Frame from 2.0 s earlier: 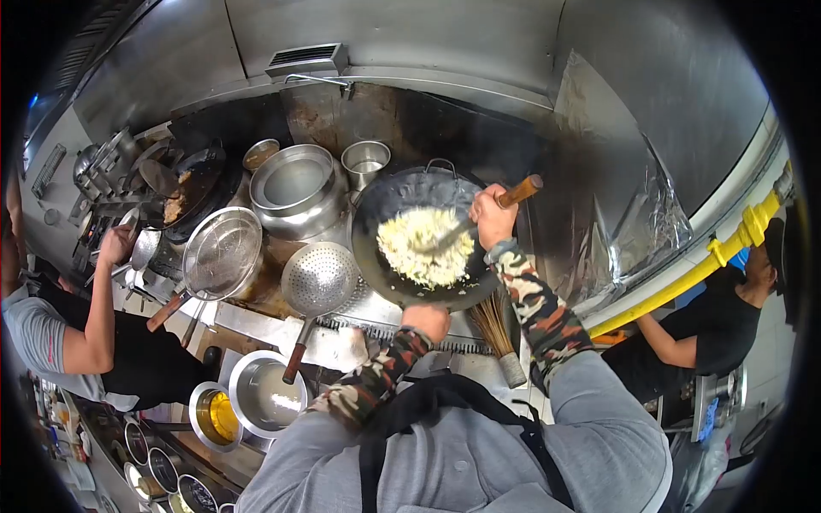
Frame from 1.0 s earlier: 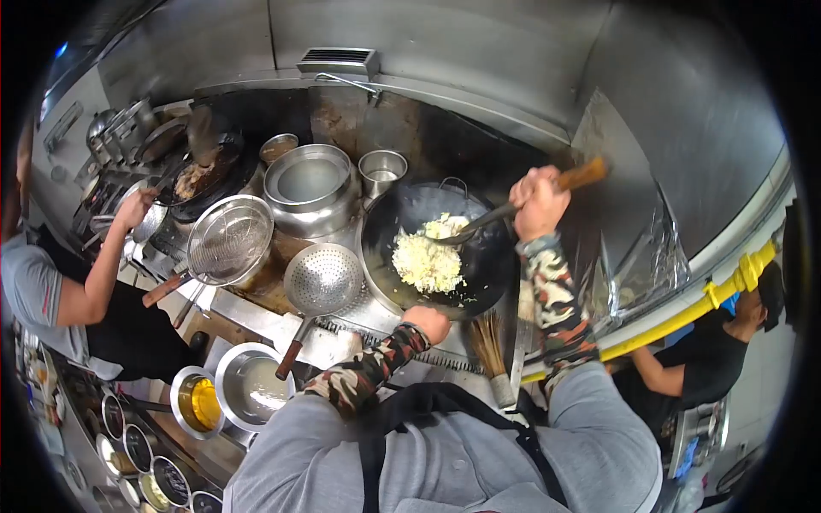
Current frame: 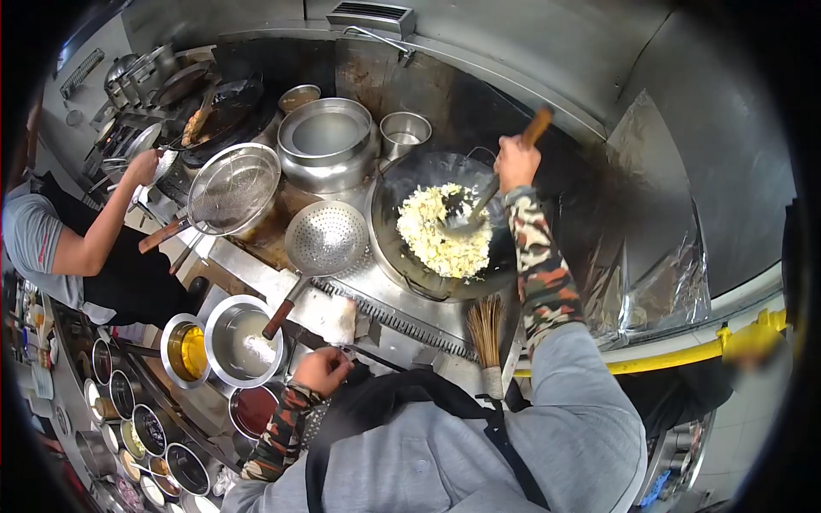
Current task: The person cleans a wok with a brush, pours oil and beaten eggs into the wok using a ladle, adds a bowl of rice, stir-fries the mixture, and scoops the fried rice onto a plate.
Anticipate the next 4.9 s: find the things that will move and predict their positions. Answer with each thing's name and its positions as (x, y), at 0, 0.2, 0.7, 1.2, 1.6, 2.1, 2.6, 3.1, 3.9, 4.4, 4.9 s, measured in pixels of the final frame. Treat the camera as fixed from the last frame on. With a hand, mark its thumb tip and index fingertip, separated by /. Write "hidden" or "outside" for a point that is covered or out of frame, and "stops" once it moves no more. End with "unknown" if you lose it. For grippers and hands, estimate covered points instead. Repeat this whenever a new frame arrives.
metal ladle with wooden handle: (491, 190) (480, 187) (529, 218) (510, 199) (488, 188) (476, 199) (488, 179) (501, 197) (490, 190) (477, 188) (496, 205)
left hand: (351, 368)/(342, 366) (362, 372)/(353, 372) (365, 371)/(358, 370) (357, 379)/(349, 377) (342, 377)/(334, 376) (337, 378)/(332, 374) (344, 375)/(340, 372) (342, 368)/(337, 363) (347, 379)/(343, 373) (348, 374)/(344, 369) (449, 299)/(448, 291)
right hand: (505, 143)/(506, 153) (498, 146)/(499, 157) (535, 182)/(541, 193) (526, 158)/(529, 170) (508, 143)/(509, 155) (503, 158)/(509, 170) (501, 147)/(506, 157) (510, 153)/(520, 167) (503, 150)/(506, 161) (496, 150)/(502, 160) (520, 176)/(525, 186)

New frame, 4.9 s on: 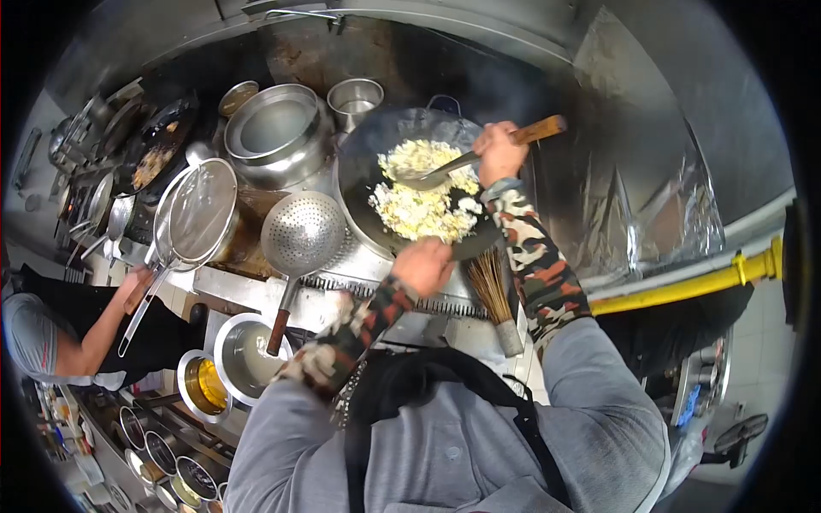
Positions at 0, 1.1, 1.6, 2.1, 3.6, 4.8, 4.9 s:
black wok: (419, 183) (431, 223) (430, 198) (433, 218) (436, 217) (430, 209) (432, 197)
metal ladle with wooden handle: (471, 156) (515, 212) (492, 199) (517, 190) (510, 181) (504, 198) (487, 190)
left hand: (444, 267)/(441, 260) (456, 319)/(440, 322) (455, 309)/(443, 309) (449, 327)/(437, 331) (456, 330)/(436, 331) (451, 311)/(436, 310) (455, 299)/(439, 301)
right hand: (490, 119)/(498, 129) (531, 160)/(536, 171) (499, 163)/(509, 177) (539, 155)/(544, 164) (523, 149)/(529, 159) (514, 146)/(524, 158) (500, 150)/(508, 162)

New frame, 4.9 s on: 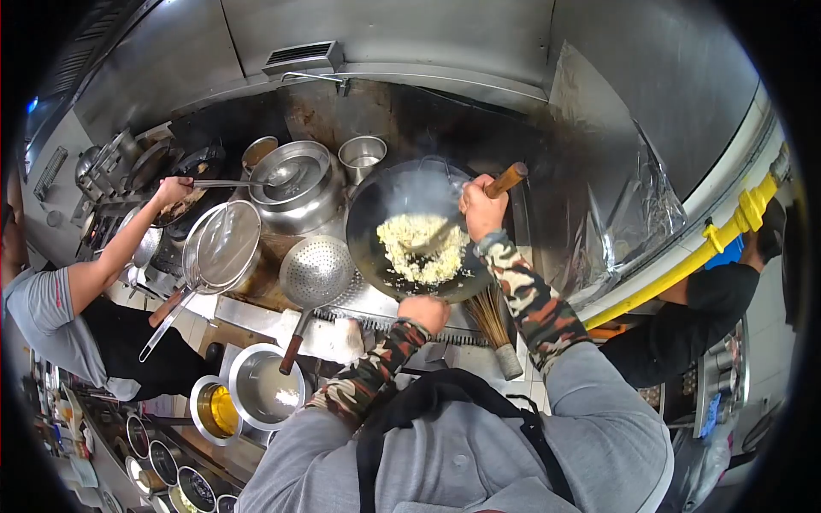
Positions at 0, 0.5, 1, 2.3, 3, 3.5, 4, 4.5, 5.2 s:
metal ladle with wooden handle: (462, 215) (480, 184) (463, 190) (456, 171) (447, 198) (477, 190) (451, 182) (441, 176) (474, 195)
left hand: (448, 319)/(435, 323) (448, 338)/(438, 336) (446, 294)/(432, 301) (369, 363)/(360, 366) (376, 376)/(369, 373) (380, 378)/(373, 377) (372, 385)/(365, 383) (369, 390)/(363, 389) (373, 365)/(365, 360)
right hand: (469, 181)/(477, 190) (490, 145)/(498, 154) (464, 155)/(470, 164) (456, 133)/(456, 139) (459, 161)/(467, 169) (482, 154)/(487, 164) (450, 139)/(452, 148) (440, 127)/(441, 136) (457, 158)/(466, 166)

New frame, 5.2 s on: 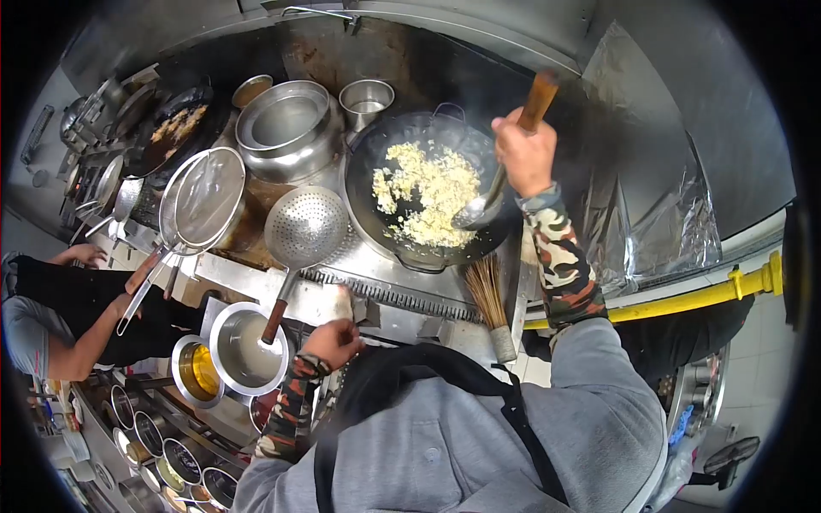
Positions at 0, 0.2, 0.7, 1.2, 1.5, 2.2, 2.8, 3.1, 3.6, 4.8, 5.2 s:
black wok: (430, 190) (430, 190) (432, 198) (432, 224) (431, 224) (432, 210) (431, 205) (430, 205) (430, 204) (422, 190) (422, 190)
metal ladle with wooden handle: (503, 171) (486, 146) (486, 185) (499, 173) (492, 177) (485, 185) (485, 206) (495, 209) (491, 184) (469, 140) (450, 144)
left hand: (364, 344)/(354, 336) (420, 285)/(415, 273) (444, 298)/(431, 299) (454, 327)/(438, 326) (442, 323)/(429, 323) (445, 317)/(431, 318) (449, 308)/(438, 309) (450, 309)/(437, 309) (446, 286)/(429, 290) (375, 350)/(366, 333) (373, 344)/(366, 333)
right hand: (489, 124)/(498, 135) (488, 117)/(496, 126) (512, 138)/(520, 149) (526, 134)/(533, 147) (514, 140)/(522, 152) (502, 161)/(506, 174) (502, 166)/(509, 180) (510, 165)/(517, 177) (507, 135)/(514, 146) (479, 97)/(482, 106) (465, 97)/(469, 106)

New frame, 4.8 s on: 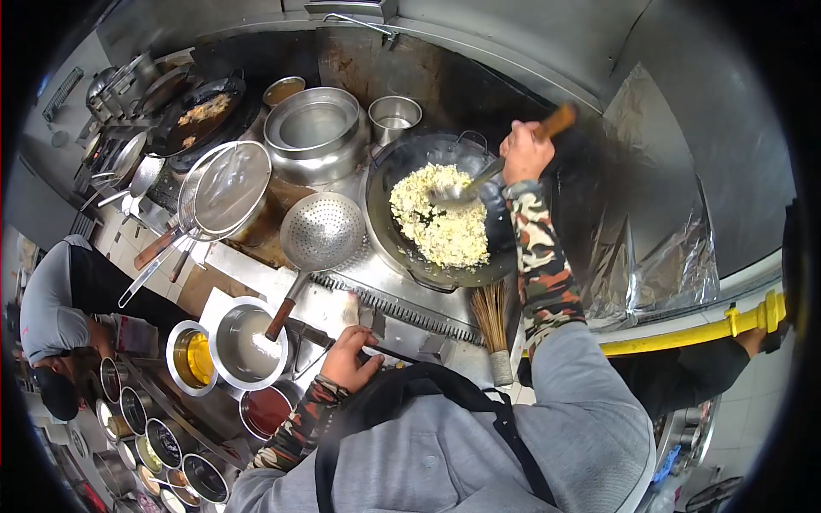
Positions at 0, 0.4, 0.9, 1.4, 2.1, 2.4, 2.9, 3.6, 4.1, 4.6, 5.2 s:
black wok: (444, 210) (444, 210) (445, 212) (447, 242) (449, 237) (450, 226) (454, 241) (449, 221) (445, 222) (444, 237) (446, 239)
metal ladle with wooden handle: (494, 168) (475, 169) (483, 186) (534, 189) (516, 197) (505, 200) (531, 214) (512, 215) (499, 204) (556, 177) (525, 202)
left hand: (380, 359)/(374, 342) (379, 353)/(373, 341) (456, 290)/(450, 282) (447, 333)/(437, 334) (454, 341)/(439, 342) (459, 330)/(441, 331) (457, 334)/(439, 334) (459, 319)/(442, 320) (450, 324)/(434, 324) (453, 339)/(436, 338) (445, 347)/(431, 341)
right hand: (508, 128)/(510, 137) (495, 126)/(497, 135) (504, 146)/(510, 158) (559, 150)/(566, 162) (536, 161)/(540, 175) (522, 170)/(527, 180) (538, 177)/(542, 188) (530, 163)/(537, 174) (523, 172)/(528, 183) (578, 140)/(582, 151) (549, 168)/(554, 179)

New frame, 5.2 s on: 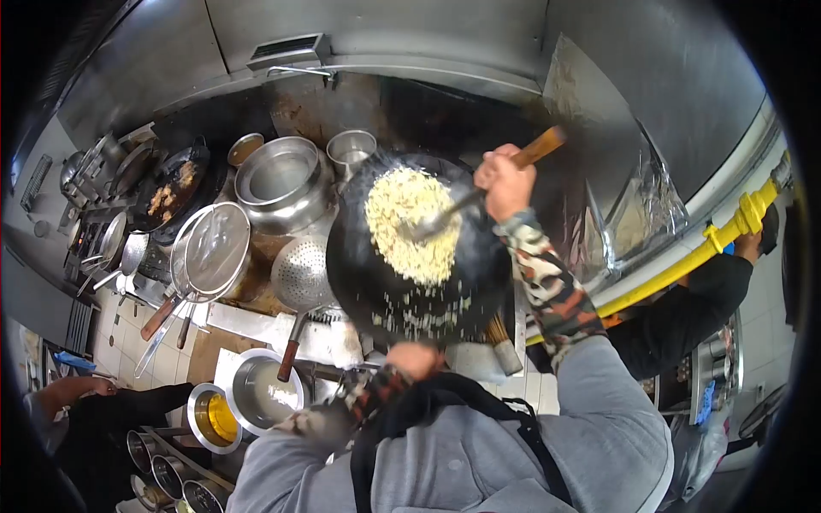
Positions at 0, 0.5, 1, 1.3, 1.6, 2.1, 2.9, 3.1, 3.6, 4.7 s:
black wok: (419, 250) (414, 235) (416, 223) (412, 221) (412, 221) (412, 221) (412, 221) (412, 221) (415, 230) (421, 234)
metal ladle with wooden handle: (475, 195) (461, 226) (453, 186) (437, 197) (438, 189) (473, 188) (454, 190) (447, 174) (454, 211) (483, 300)
white cloth: (331, 344) (331, 344) (331, 344) (331, 344) (333, 333) (334, 344) (379, 322) (397, 303) (415, 310) (412, 322)
left hand: (444, 348)/(431, 347) (447, 326)/(435, 329) (443, 296)/(428, 301) (437, 305)/(423, 286) (353, 331)/(322, 324) (336, 340)/(342, 329) (371, 302)/(390, 304) (389, 281)/(409, 290) (415, 305)/(424, 310) (415, 309)/(422, 314)
right hand: (488, 158)/(495, 166) (472, 177)/(478, 185) (471, 142)/(477, 151) (446, 150)/(456, 157) (445, 140)/(447, 145) (466, 135)/(471, 141) (442, 150)/(449, 155) (449, 148)/(455, 156) (464, 179)/(468, 184) (522, 341)/(516, 313)

